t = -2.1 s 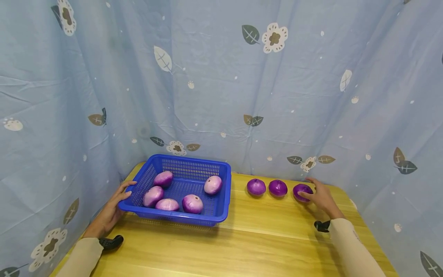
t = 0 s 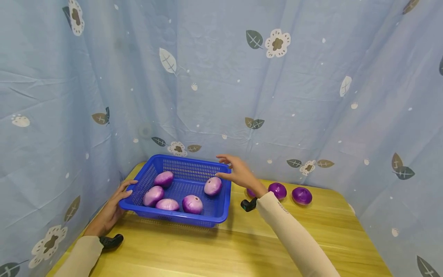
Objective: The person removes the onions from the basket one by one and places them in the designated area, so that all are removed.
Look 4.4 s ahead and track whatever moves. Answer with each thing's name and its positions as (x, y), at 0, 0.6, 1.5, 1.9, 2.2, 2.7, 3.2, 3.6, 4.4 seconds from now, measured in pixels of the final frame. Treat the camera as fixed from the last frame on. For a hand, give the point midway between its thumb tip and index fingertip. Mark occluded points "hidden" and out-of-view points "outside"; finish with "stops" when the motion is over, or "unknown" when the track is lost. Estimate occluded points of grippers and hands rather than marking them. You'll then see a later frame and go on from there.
purple onion: (192, 204) (192, 204) (192, 204) (194, 205) (188, 196) (189, 194) (189, 188) (198, 179) (226, 173)
right hand: (213, 166) (190, 170) (181, 199) (184, 206) (186, 197) (183, 196) (183, 190) (192, 180) (222, 174)

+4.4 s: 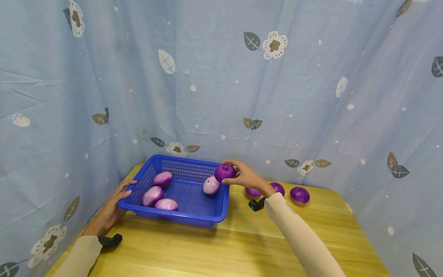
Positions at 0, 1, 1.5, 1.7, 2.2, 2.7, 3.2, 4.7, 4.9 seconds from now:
purple onion: (225, 173) (251, 185) (255, 193) (255, 196) (258, 202) (257, 205) (256, 205) stops
right hand: (220, 173) (247, 186) (251, 193) (251, 196) (254, 203) (254, 205) (253, 205) (224, 171) (215, 169)

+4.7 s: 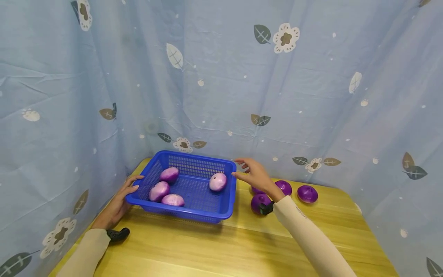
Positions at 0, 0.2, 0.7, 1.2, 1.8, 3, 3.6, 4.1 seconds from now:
purple onion: (173, 201) (173, 201) (173, 201) (173, 201) (173, 201) (184, 193) (185, 191) (184, 189)
right hand: (231, 168) (221, 166) (202, 168) (184, 181) (173, 202) (177, 192) stops

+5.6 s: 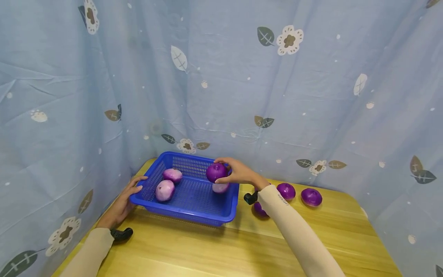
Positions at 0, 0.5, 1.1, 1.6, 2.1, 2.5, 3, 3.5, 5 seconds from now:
purple onion: (217, 173) (234, 172) (253, 175) (265, 181) (281, 188) (288, 195) (292, 203) (292, 209) (288, 210)
right hand: (213, 173) (230, 172) (249, 175) (263, 181) (278, 189) (285, 196) (289, 203) (289, 208) (290, 191)

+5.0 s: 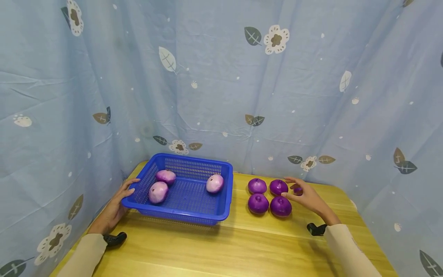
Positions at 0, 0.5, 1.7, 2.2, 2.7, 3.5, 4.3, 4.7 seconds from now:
purple onion: (159, 192) (159, 192) (159, 192) (159, 192) (159, 192) (164, 192) (178, 190) (178, 190)
right hand: (282, 187) (260, 177) (200, 174) (177, 181) (162, 188) (162, 193) (171, 185) (172, 191)

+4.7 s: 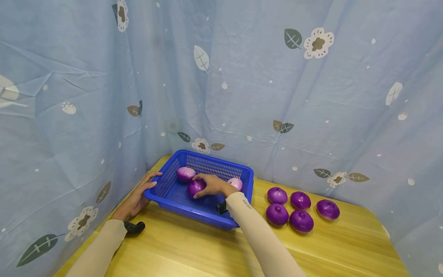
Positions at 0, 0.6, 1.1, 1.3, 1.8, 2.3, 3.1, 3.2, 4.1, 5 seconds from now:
purple onion: (197, 189) (199, 184) (208, 177) (213, 176) (226, 174) (238, 175) (261, 179) (263, 180) (293, 191) (322, 210)
right hand: (192, 189) (192, 184) (202, 177) (207, 175) (221, 174) (235, 174) (257, 178) (260, 179) (291, 191) (319, 209)

